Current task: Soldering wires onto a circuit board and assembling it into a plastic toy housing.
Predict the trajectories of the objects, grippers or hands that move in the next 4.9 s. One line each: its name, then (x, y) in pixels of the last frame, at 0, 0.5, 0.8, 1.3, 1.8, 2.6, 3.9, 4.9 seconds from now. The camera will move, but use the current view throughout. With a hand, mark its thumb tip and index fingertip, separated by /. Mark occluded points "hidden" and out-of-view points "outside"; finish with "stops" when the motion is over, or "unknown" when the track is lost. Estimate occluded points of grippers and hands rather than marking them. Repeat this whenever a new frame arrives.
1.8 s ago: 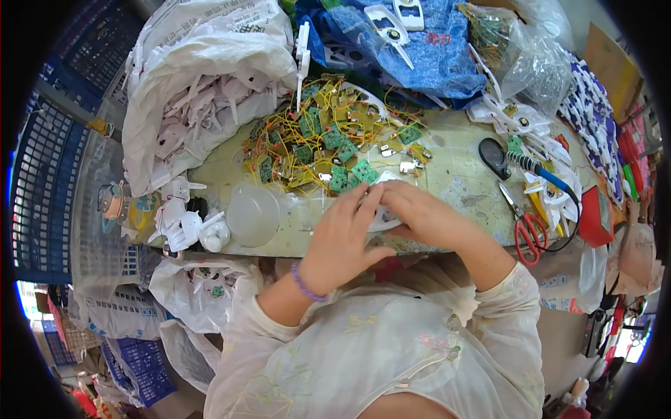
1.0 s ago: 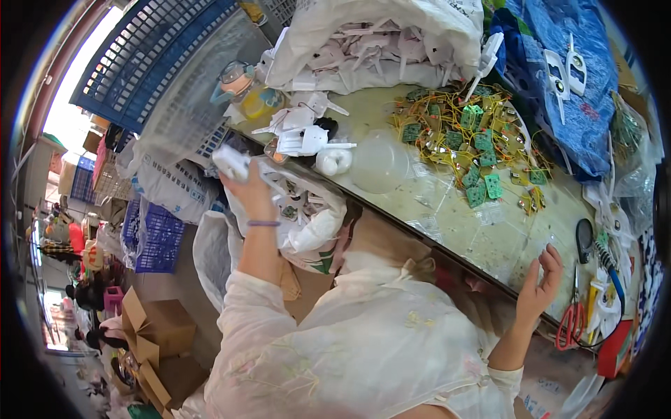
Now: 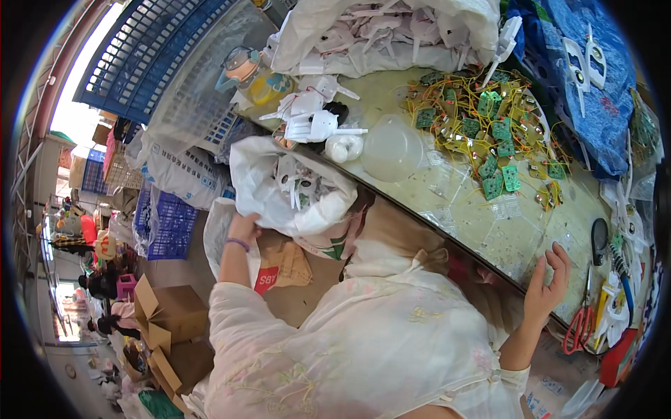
white plastic bag of toy housings: (291, 189) (317, 193) stops
white back shell with battery wires: hidden hidden hidden (429, 80) (493, 230) (500, 236) stops
white front shell with speaker: (577, 69) (577, 69) (577, 69) (577, 69) (577, 69) hidden (540, 215) (548, 217)
green circuit board: hidden hidden hidden hidden hidden hidden (540, 255) (535, 242)
left hand: (261, 215)/(256, 212) (287, 111)/(286, 105) (365, 42)/(359, 38) (370, 85)/(374, 91) (494, 171)/(494, 159) (600, 72)/(597, 62) (535, 195)/(528, 148) (530, 242)/(544, 226)
right hand: (544, 260)/(548, 254) (541, 261)/(545, 255) (540, 261)/(544, 256) (534, 261)/(541, 256) (491, 278)/(511, 254) (529, 258)/(536, 254) (538, 269)/(545, 259) (537, 258)/(539, 249)

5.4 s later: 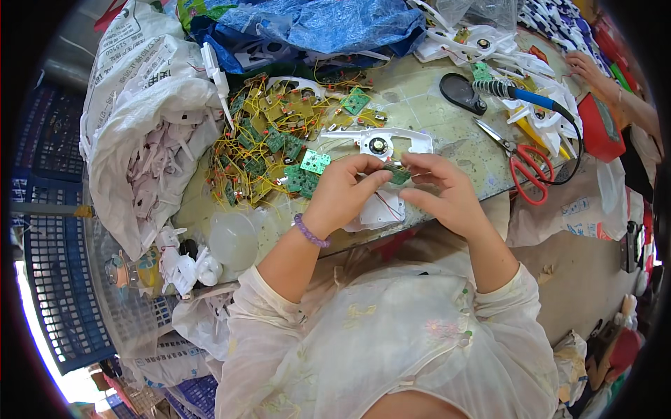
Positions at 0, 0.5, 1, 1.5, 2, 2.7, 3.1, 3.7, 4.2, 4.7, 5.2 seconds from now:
white back shell with battery wires: (380, 211) (377, 209) (382, 220) (384, 220) (383, 219) (387, 222) (393, 220) (391, 214) (395, 216) (385, 219) (393, 212)
green circuit board: (396, 175) (409, 176) (410, 175) (410, 175) (410, 175) (413, 162) stops
blue soldering iron: (522, 94) (522, 94) (522, 94) (522, 94) (522, 94) (522, 94) (522, 94) (585, 161) (522, 181) (514, 187) (503, 196)
left hand: (387, 181)/(384, 172) (380, 235)/(374, 176) (374, 229)/(395, 209) (389, 203)/(390, 193) (390, 200)/(390, 192) (395, 198)/(394, 192) (399, 183)/(400, 178) (396, 181)/(395, 174) (397, 183)/(399, 175) (393, 193)/(393, 185) (397, 178)/(399, 174)
right hand: (410, 183)/(406, 157) (420, 175)/(420, 159) (406, 232)/(410, 215) (410, 219)/(415, 205) (403, 235)/(408, 226) (423, 172)/(420, 145) (453, 157)/(467, 140) (617, 198)/(607, 173) (556, 202)/(547, 184) (546, 208)/(538, 190) (531, 216)/(527, 205)

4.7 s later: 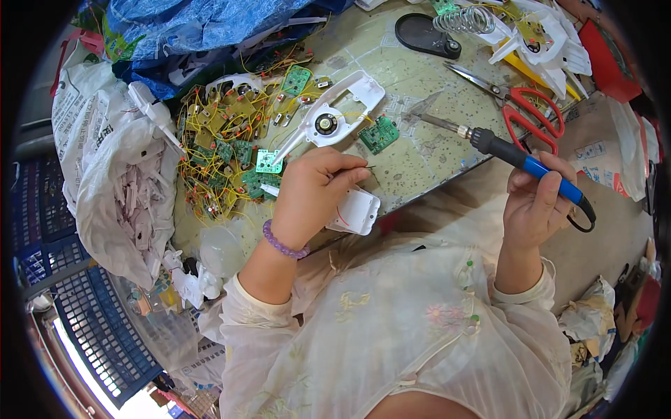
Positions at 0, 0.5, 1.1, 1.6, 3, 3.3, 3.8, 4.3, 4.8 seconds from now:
white back shell with battery wires: (354, 211) (360, 204) (363, 194) stops
blue soldering iron: (508, 154) (495, 167) (444, 212) (432, 210) (440, 207) (453, 200) (481, 192) (478, 193) (478, 199)
left hand: (361, 176)/(359, 166) (361, 158)/(361, 154) (359, 157)/(360, 151) (362, 156)/(362, 154) (362, 158)/(363, 155) (363, 157)/(363, 151) (347, 206)/(360, 197) (365, 165)/(365, 156) (369, 158)/(367, 151)
right hand: (555, 180)/(544, 152) (536, 190)/(531, 172) (463, 250)/(470, 231) (450, 250)/(454, 233) (461, 244)/(468, 222) (484, 246)/(486, 214) (510, 231)/(514, 206) (506, 228)/(507, 205) (503, 232)/(504, 210)

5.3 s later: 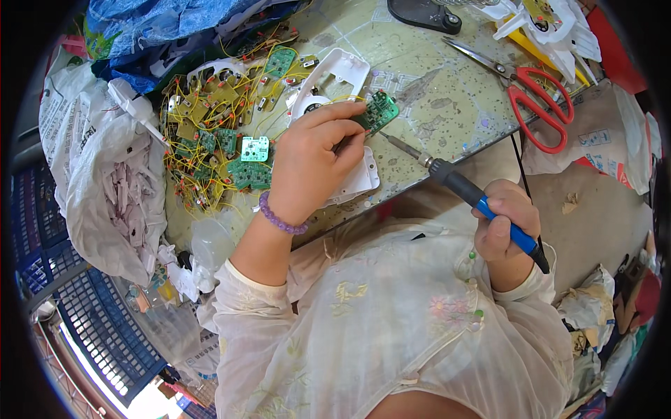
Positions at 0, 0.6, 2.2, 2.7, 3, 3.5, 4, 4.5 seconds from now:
white front shell with speaker: (328, 89) (328, 89) (328, 89) (328, 89) (328, 89) (297, 97) (313, 98) (336, 83)
green circuit board: (379, 111) (378, 112) hidden (376, 112) (378, 112) (371, 109) (383, 125) (363, 146)
blue soldering iron: (463, 188) (454, 183) (454, 192) (620, 94) outside outside stops
right hand: (487, 222)/(494, 200) (477, 214)/(484, 193) (472, 226)/(479, 208) unknown

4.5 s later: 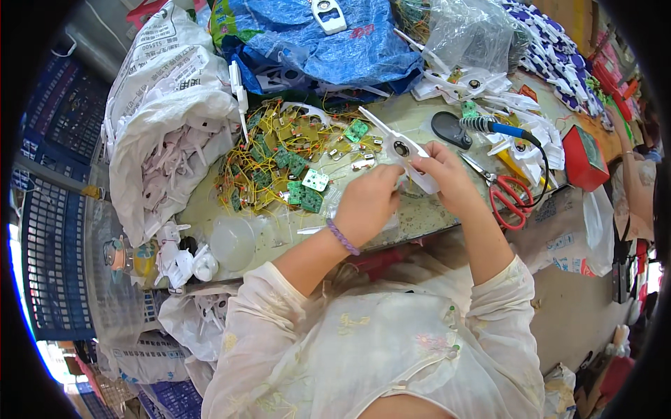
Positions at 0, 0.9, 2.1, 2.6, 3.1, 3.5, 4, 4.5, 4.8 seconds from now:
white back shell with battery wires: (384, 223) (374, 206) (342, 214) (346, 226) (351, 217) (353, 206) (178, 330) hidden hidden
white front shell with speaker: (407, 155) (379, 173) (367, 189) (347, 213) (351, 210) (349, 203) (173, 327) hidden hidden
green circuit board: (394, 204) (365, 221) (345, 236) hidden hidden hidden hidden hidden hidden
left hand: (397, 196)/(398, 176) (355, 223)/(366, 209) (303, 196)/(290, 169) (361, 244)/(340, 198) (361, 240)/(339, 196) (351, 231)/(324, 191) (177, 323)/(178, 325) (202, 314)/(201, 318) (174, 293)/(150, 302)
right hand: (413, 157)/(411, 154) (403, 190)/(406, 170) (384, 209)/(375, 181) (375, 228)/(342, 201) (377, 223)/(352, 195) (395, 205)/(391, 181) (409, 195)/(402, 176) (406, 199)/(401, 182) (403, 204)/(397, 187)

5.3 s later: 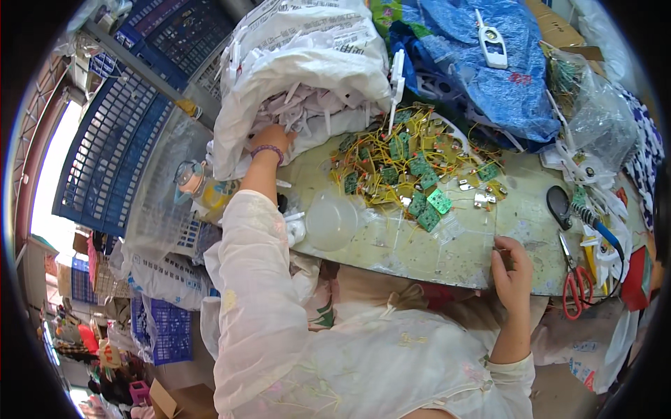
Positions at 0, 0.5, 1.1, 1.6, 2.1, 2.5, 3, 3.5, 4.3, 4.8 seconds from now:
white back shell with battery wires: hidden (281, 140) (429, 257) (447, 260) stops
white front shell with speaker: (493, 44) (493, 44) (493, 44) (493, 44) (483, 35) (485, 37) (501, 218) (490, 230) (493, 213) (494, 216)
green circuit board: hidden hidden hidden hidden hidden (488, 18) (512, 187) (466, 217) (487, 224) (506, 226)
left hand: (292, 134)/(281, 132) (263, 170)/(259, 180) (373, 247)/(376, 236) (502, 86)/(500, 71) (502, 49)/(477, 19) (482, 13)/(489, 21) (505, 217)/(500, 165) (467, 216)/(466, 207) (483, 232)/(482, 218) (466, 218)/(482, 202)
right hand: (496, 256)/(498, 242) (493, 256)/(495, 242) (490, 255)/(494, 242) (494, 264)/(498, 256) (490, 264)/(494, 258) (490, 265)/(495, 257) (497, 238)/(493, 223) (494, 253)/(501, 238) (489, 232)/(502, 212) (511, 241)/(514, 219)

